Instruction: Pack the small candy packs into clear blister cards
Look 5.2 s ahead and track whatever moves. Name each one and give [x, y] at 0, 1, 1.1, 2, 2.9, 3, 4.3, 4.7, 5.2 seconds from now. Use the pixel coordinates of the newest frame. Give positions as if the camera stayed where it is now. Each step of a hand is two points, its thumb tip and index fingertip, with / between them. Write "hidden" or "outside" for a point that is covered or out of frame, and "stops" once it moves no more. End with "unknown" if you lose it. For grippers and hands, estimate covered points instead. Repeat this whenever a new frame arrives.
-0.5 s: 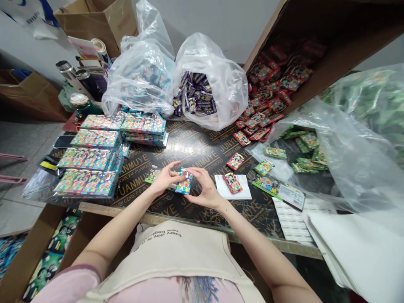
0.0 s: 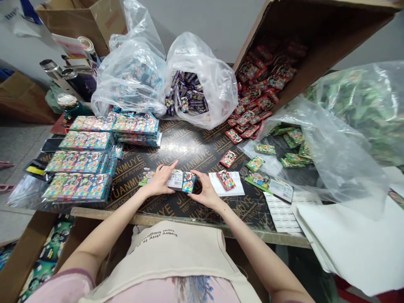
purple candy pack: hidden hidden hidden [192, 151] [192, 151] [192, 151] [185, 165] [177, 174] [183, 184]
handful of purple candy packs: hidden hidden hidden hidden hidden [173, 103] [189, 129] stops
left hand: [174, 191]/[178, 162] [174, 186]/[175, 161] [173, 186]/[175, 162] [173, 186]/[175, 164] [174, 185]/[176, 165] [174, 185]/[176, 165] [178, 180]/[176, 167] [178, 179]/[172, 172] [184, 184]/[182, 181]
right hand: [190, 192]/[190, 171] [166, 108]/[167, 98] [166, 104]/[165, 97] [175, 134]/[173, 122] [163, 102]/[164, 96] [164, 100]/[164, 95] [188, 172]/[178, 151] [185, 181]/[188, 157] [184, 196]/[183, 170]

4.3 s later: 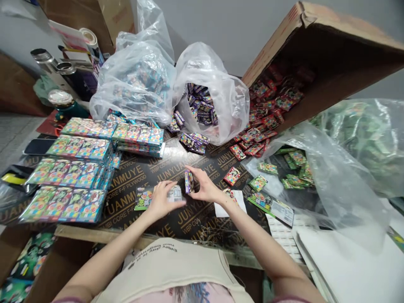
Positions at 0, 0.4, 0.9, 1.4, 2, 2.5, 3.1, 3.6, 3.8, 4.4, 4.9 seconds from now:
clear blister card with green header: [159, 198] [160, 203] [161, 205] [162, 204] [166, 199] [170, 198] [171, 198] [171, 195] [169, 197] [173, 203] [191, 222]
purple candy pack: [189, 182] [182, 194] [187, 205] [188, 204] [190, 200] hidden hidden hidden hidden hidden hidden
red candy pack: [232, 176] [232, 176] [232, 176] [232, 176] [232, 176] [231, 176] [195, 197] hidden hidden hidden hidden
green candy pack: [258, 183] [258, 183] [258, 183] [258, 183] [258, 183] [258, 183] [258, 183] [258, 183] [259, 183] [198, 203] hidden
left hand: [182, 201]/[179, 184] [184, 203]/[176, 192] [190, 209]/[187, 203] [191, 204]/[187, 199] [175, 210]/[181, 180] [179, 209]/[183, 179] [181, 210]/[186, 176] [182, 206]/[182, 174] [180, 206]/[181, 176] [183, 214]/[189, 180] [184, 190]/[188, 192]
right hand: [192, 191]/[184, 167] [191, 204]/[196, 178] [189, 222]/[191, 194] [192, 218]/[197, 192] [190, 214]/[193, 188] [224, 184]/[232, 166] [199, 212]/[195, 188] [240, 185]/[251, 170] [257, 189]/[267, 171] [200, 217]/[198, 189] [199, 189]/[204, 181]

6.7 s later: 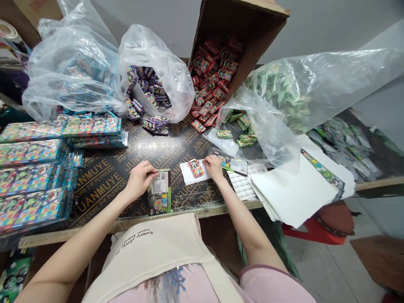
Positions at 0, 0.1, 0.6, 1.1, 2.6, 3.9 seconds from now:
clear blister card with green header: [160, 192] [159, 192] [152, 193] [152, 194] [145, 194] [139, 196]
left hand: [157, 171]/[157, 174] [157, 171]/[157, 174] [154, 172]/[156, 173] [158, 173]/[155, 174] [148, 176]/[152, 173] [149, 178]/[144, 171]
right hand: [204, 161]/[203, 163] [204, 162]/[204, 163] [161, 166]/[167, 167] [154, 171]/[159, 168] [179, 164]/[179, 166] [142, 172]/[149, 167]

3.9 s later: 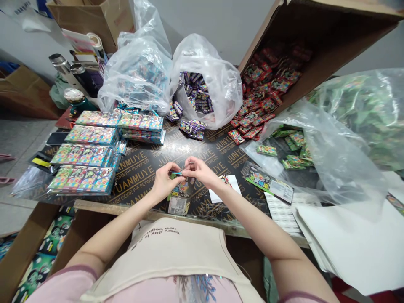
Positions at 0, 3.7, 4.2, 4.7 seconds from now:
clear blister card with green header: [180, 194] [143, 155] stops
clear blister card with green header: [270, 185] [270, 185] [258, 177] [262, 187]
clear plastic bag of blue candy packs: [136, 74] [156, 67] [140, 64] [131, 72]
left hand: [184, 179]/[180, 171] [178, 99]/[176, 102] [163, 71]/[158, 86] [182, 194]/[185, 189]
right hand: [181, 172]/[186, 169] [239, 162]/[248, 144] [256, 188]/[263, 170] [252, 183]/[261, 178]

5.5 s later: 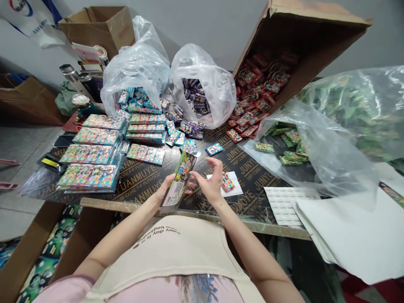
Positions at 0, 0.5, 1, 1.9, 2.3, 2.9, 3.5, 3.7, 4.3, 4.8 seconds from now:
clear blister card with green header: [179, 178] [176, 188] [183, 184] [188, 186] [188, 189] [187, 189] [180, 178] [180, 177] [178, 183] [176, 184]
blue candy pack: [189, 146] [189, 146] [189, 146] [189, 146] [189, 146] [189, 146] [189, 146] [189, 146] [188, 151] [190, 156]
left hand: [176, 172]/[193, 175] [185, 190]/[190, 175] [185, 175]/[186, 178] [181, 162]/[185, 167] [184, 174]/[187, 171] [186, 175]/[187, 175] [163, 160]/[162, 159] [160, 164]/[159, 164] [149, 160]/[152, 155] [195, 201]/[203, 181]
right hand: [192, 169]/[206, 158] [184, 183]/[186, 177] [189, 172]/[187, 167] [203, 169]/[194, 168] [198, 169]/[198, 167] [198, 173]/[195, 173] [186, 185]/[186, 168] [186, 179]/[185, 170] [191, 158]/[185, 142] [188, 163]/[184, 145]

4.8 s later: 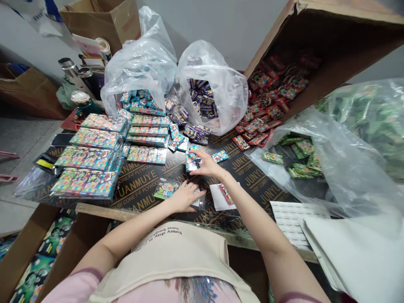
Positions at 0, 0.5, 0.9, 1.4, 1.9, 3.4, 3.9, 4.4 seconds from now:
clear blister card with green header: [177, 193] [151, 193] [150, 190] [159, 187] [162, 188] stops
blue candy pack: [193, 163] [195, 184] [192, 193] [189, 189] [190, 191] hidden hidden hidden
purple candy pack: hidden hidden hidden hidden hidden [191, 172] [200, 185] [201, 189]
left hand: [195, 213]/[206, 192] [173, 196]/[176, 176] [170, 194]/[172, 169] [177, 199]/[181, 167] [179, 201]/[184, 168] [189, 174]/[184, 174] [179, 201]/[183, 176] [178, 200]/[184, 175]
right hand: [190, 172]/[188, 152] [197, 191]/[192, 173] [193, 200]/[194, 176] [189, 198]/[186, 178] [190, 202]/[185, 181] [188, 185]/[202, 165] [199, 194]/[202, 177] [201, 199]/[206, 180]

